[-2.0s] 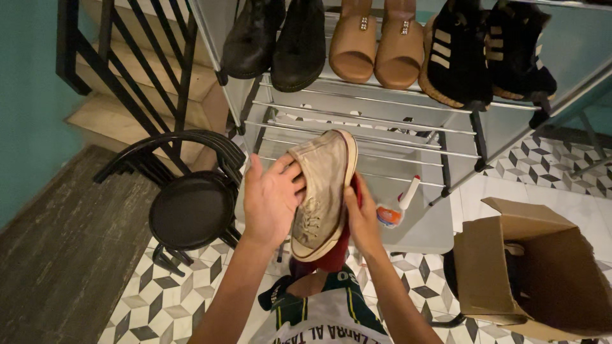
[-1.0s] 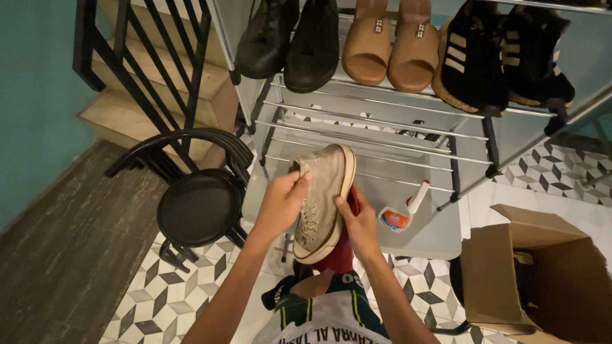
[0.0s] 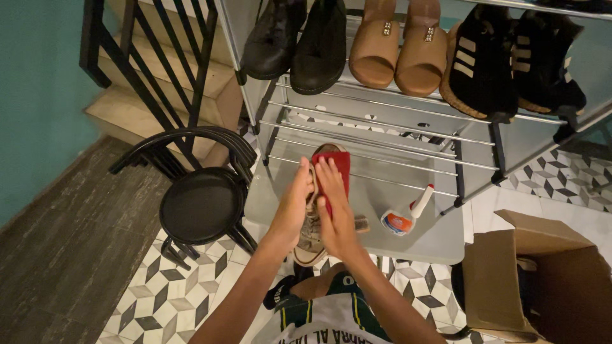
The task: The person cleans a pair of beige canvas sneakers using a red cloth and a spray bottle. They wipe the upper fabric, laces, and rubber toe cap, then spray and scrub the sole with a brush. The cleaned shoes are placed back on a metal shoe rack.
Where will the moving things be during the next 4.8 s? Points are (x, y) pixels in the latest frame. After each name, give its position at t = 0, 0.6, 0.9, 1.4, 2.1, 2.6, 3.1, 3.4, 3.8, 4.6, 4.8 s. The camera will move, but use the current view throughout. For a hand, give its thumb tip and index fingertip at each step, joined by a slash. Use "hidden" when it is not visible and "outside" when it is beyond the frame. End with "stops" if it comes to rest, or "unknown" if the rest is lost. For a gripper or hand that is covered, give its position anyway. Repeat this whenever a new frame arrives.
beige canvas high-top sneaker: (315, 204) (324, 195) (321, 185) (332, 190) (326, 186) (323, 162) (339, 187) (336, 193) (337, 183) (322, 177) (319, 179)
red cloth: (335, 174) (336, 199) (331, 245) (360, 231) (349, 220) (350, 225) (349, 262) (345, 266) (337, 266) (372, 222) (381, 204)
left hand: (298, 163)/(315, 169) (307, 165)/(320, 167) (307, 161)/(316, 158) (328, 163)/(332, 152) (320, 150)/(324, 154) (310, 125)/(318, 124) (332, 122)/(340, 121) (337, 114)/(349, 108) (301, 176)/(300, 145) (310, 178)/(319, 170) (306, 181)/(309, 171)
right hand: (319, 196)/(318, 165) (323, 232)/(314, 210) (360, 215)/(353, 204) (367, 162)/(364, 139) (325, 236)/(324, 210) (385, 211)/(370, 205) (365, 206)/(357, 192) (356, 208)/(354, 193) (364, 204)/(358, 193) (400, 195)/(387, 189) (413, 181)/(400, 170)

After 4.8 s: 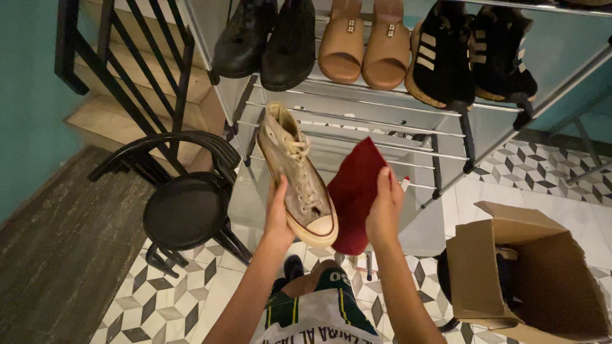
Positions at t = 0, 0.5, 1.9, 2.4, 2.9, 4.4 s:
beige canvas high-top sneaker: (296, 175) (292, 175) (295, 180) (290, 177) (294, 176) (274, 173)
red cloth: (356, 195) (269, 182) hidden (243, 224) (277, 278) (272, 279)
left hand: (283, 177)/(288, 168) (278, 172)/(286, 161) (294, 179)/(283, 159) (278, 172)/(274, 158) (277, 172)/(276, 153) (251, 175)/(262, 163)
right hand: (384, 170)/(372, 161) (309, 202)/(304, 176) (310, 183)/(301, 163) (316, 224)/(299, 211) (359, 217)/(332, 223) (370, 201)/(350, 211)

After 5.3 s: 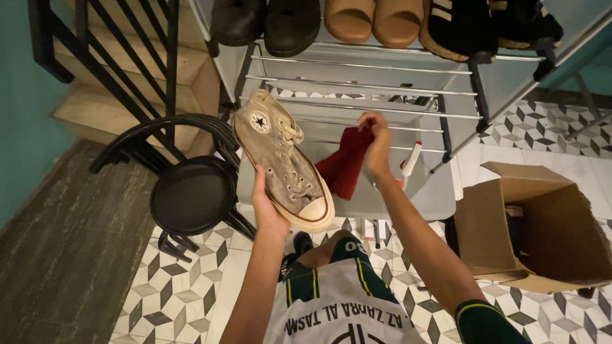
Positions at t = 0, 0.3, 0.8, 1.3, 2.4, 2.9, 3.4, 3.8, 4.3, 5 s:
beige canvas high-top sneaker: (282, 161) (283, 163) (288, 161) (285, 143) outside outside outside outside outside outside
red cloth: (345, 162) (338, 183) (345, 184) (344, 194) stops
left hand: (257, 167)/(277, 158) (260, 168)/(277, 158) (265, 164)/(284, 156) (262, 146)/(282, 138) (284, 39)/outside outside outside outside outside outside
right hand: (376, 125)/(363, 123) (350, 152)/(346, 149) (334, 184)/(334, 179) (336, 166)/(333, 155) (345, 32)/(335, 6) outside outside outside outside outside

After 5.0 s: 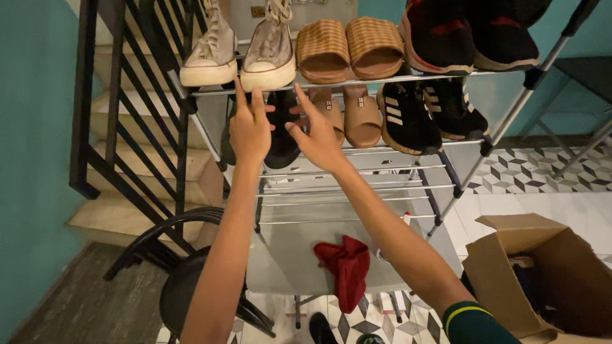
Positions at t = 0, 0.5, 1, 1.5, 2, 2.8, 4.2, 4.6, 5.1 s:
left hand: (258, 92)/(235, 77) (276, 184)/(257, 160) (300, 227)/(280, 202) (285, 244)/(270, 213) (264, 245)/(263, 214) (272, 252)/(269, 223) (277, 330)/(270, 301) (278, 325)/(270, 298) (286, 328)/(278, 302)
right hand: (290, 127)/(298, 83) (307, 171)/(316, 133) (332, 212)/(340, 177) (313, 237)/(327, 205) (309, 244)/(331, 219) (311, 262)/(331, 240) (303, 329)/(320, 309) (311, 330)/(328, 312) (317, 322)/(332, 304)

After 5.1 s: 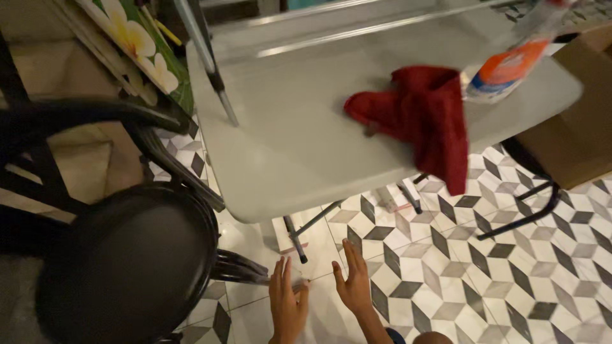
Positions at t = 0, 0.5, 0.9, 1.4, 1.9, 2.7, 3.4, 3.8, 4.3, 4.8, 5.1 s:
wooden scrub brush: (300, 286) (300, 286) (300, 286) (310, 251) (308, 247) (318, 252) (311, 179) (310, 160) (332, 119) (328, 117) (332, 122)
left hand: (306, 281)/(288, 258) (309, 260)/(290, 241) (311, 268)/(297, 242) (310, 266)/(298, 242) (307, 253)/(300, 247) (319, 248)/(308, 239) (310, 200)/(298, 190) (309, 187)/(294, 170) (218, 47)/outside outside outside
right hand: (335, 263)/(346, 240) (323, 249)/(334, 229) (320, 256)/(328, 233) (313, 259)/(319, 232) (310, 249)/(320, 225) (313, 246)/(331, 222) (306, 199)/(325, 167) (303, 182)/(323, 144) (322, 143)/(347, 102) (323, 141)/(347, 100) (327, 143)/(349, 105)

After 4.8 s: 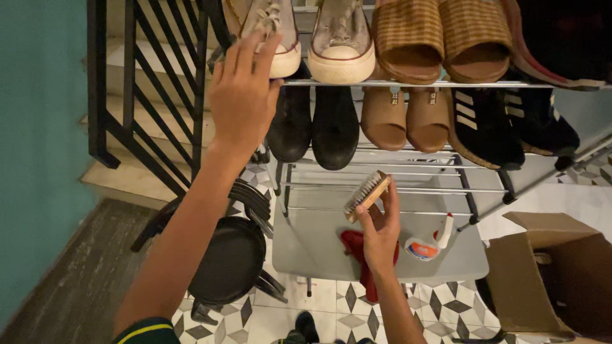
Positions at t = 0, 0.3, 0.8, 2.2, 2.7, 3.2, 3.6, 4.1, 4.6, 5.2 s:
beige canvas high-top sneaker: (272, 33) (267, 29) (273, 26) (311, 290) (312, 263) (312, 254) (315, 247) (312, 243) stops
wooden scrub brush: (367, 196) (370, 200) (368, 197) (410, 238) (384, 260) (379, 259) (375, 256) stops
left hand: (278, 84)/(277, 39) (267, 78)/(275, 41) (267, 67)/(268, 31) (238, 343)/(236, 320) (283, 268)/(279, 265) (287, 250)/(283, 247) (292, 241)/(289, 238) (288, 235)/(285, 234) stops
right hand: (360, 210)/(391, 181) (364, 212)/(392, 184) (361, 211)/(389, 179) (416, 247)/(418, 220) (388, 263)/(383, 248) (379, 258)/(380, 249) (377, 255)/(382, 249) (417, 256)/(432, 254) (422, 240)/(437, 232) (422, 237)/(436, 229)

